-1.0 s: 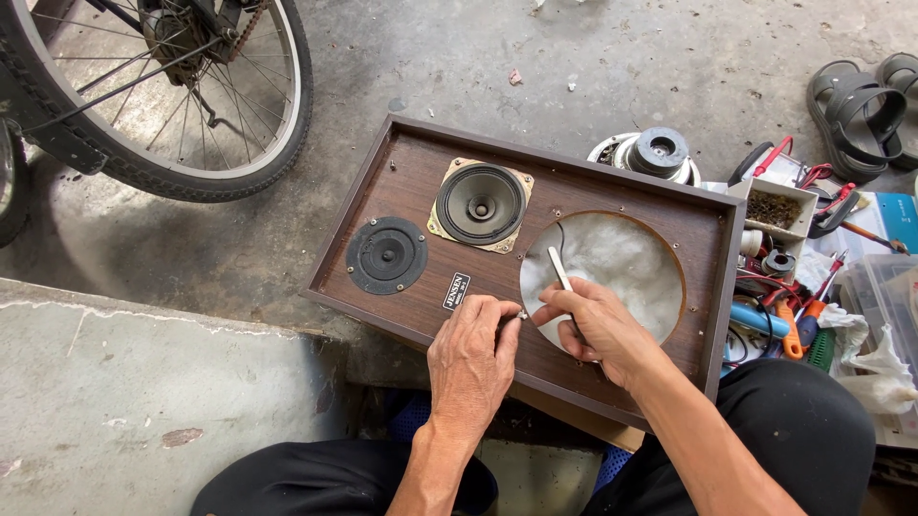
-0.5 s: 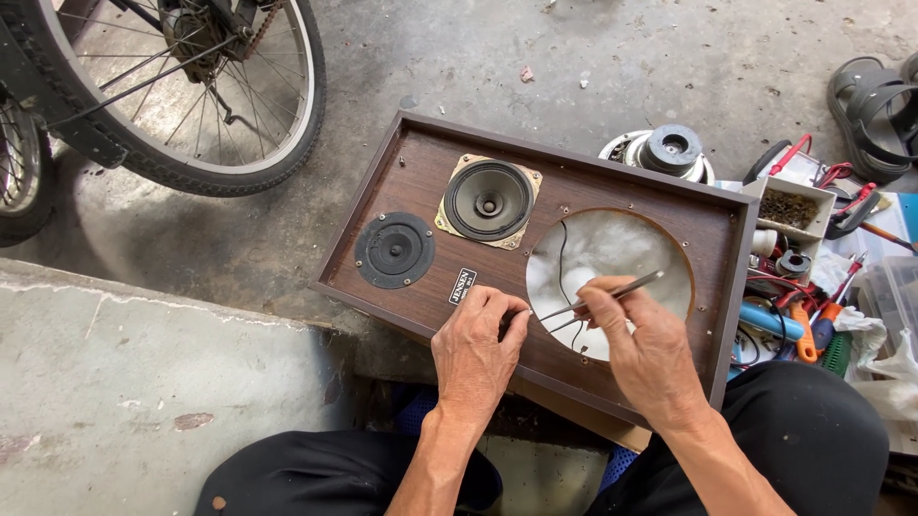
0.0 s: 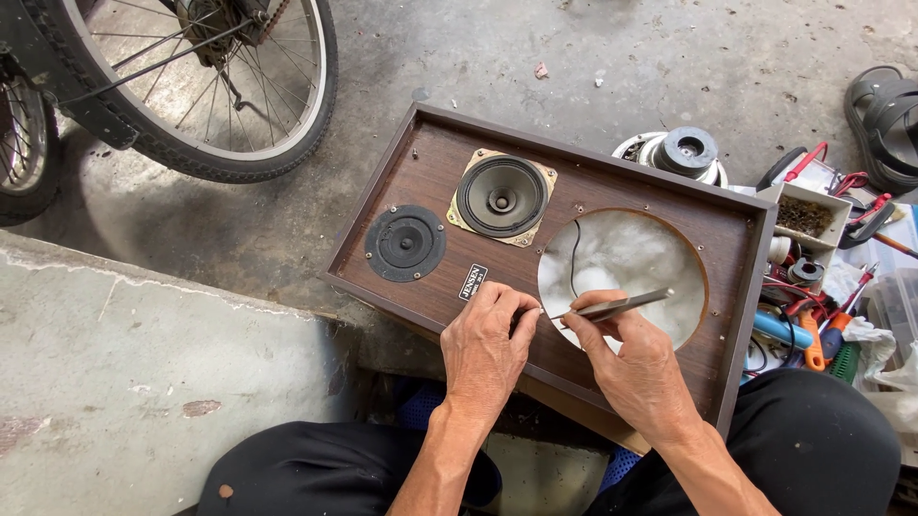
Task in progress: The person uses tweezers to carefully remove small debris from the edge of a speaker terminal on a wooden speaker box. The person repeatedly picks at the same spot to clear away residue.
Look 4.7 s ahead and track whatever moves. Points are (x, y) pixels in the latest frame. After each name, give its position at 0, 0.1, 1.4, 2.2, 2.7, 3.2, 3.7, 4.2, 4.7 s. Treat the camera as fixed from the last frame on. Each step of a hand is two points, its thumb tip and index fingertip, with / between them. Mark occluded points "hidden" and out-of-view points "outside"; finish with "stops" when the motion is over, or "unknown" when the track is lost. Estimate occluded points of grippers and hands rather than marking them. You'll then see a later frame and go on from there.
metal tweezers: (614, 305) (609, 308) (591, 309) (592, 313) (588, 303) (581, 304) (580, 303) (597, 307) (606, 304)
right hand: (569, 324)/(570, 318) (569, 321)/(569, 314) (558, 320)/(558, 314) (559, 321)/(557, 310) (558, 316)/(556, 306) (555, 316)/(550, 303) (554, 314)/(549, 300) (558, 313)/(557, 306) (563, 310)/(560, 306)

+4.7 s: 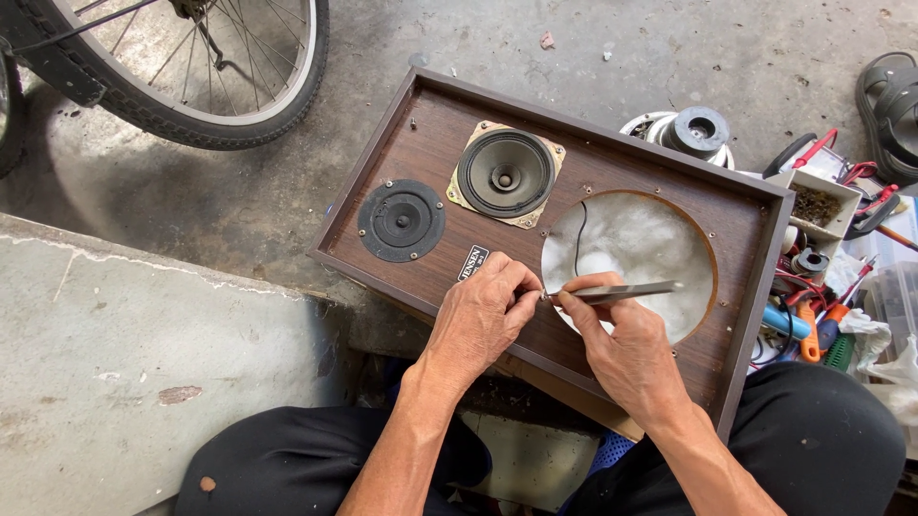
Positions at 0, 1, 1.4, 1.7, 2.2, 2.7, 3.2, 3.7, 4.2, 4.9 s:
metal tweezers: (614, 292) (586, 285) (590, 308) (593, 289) (570, 288) (612, 266) (597, 245) stops
right hand: (568, 297)/(565, 293) (554, 302)/(553, 291) (557, 312)/(557, 298) (559, 306)/(558, 294) (551, 305)/(550, 293) (584, 272)/(566, 283) (574, 271)/(570, 272) stops

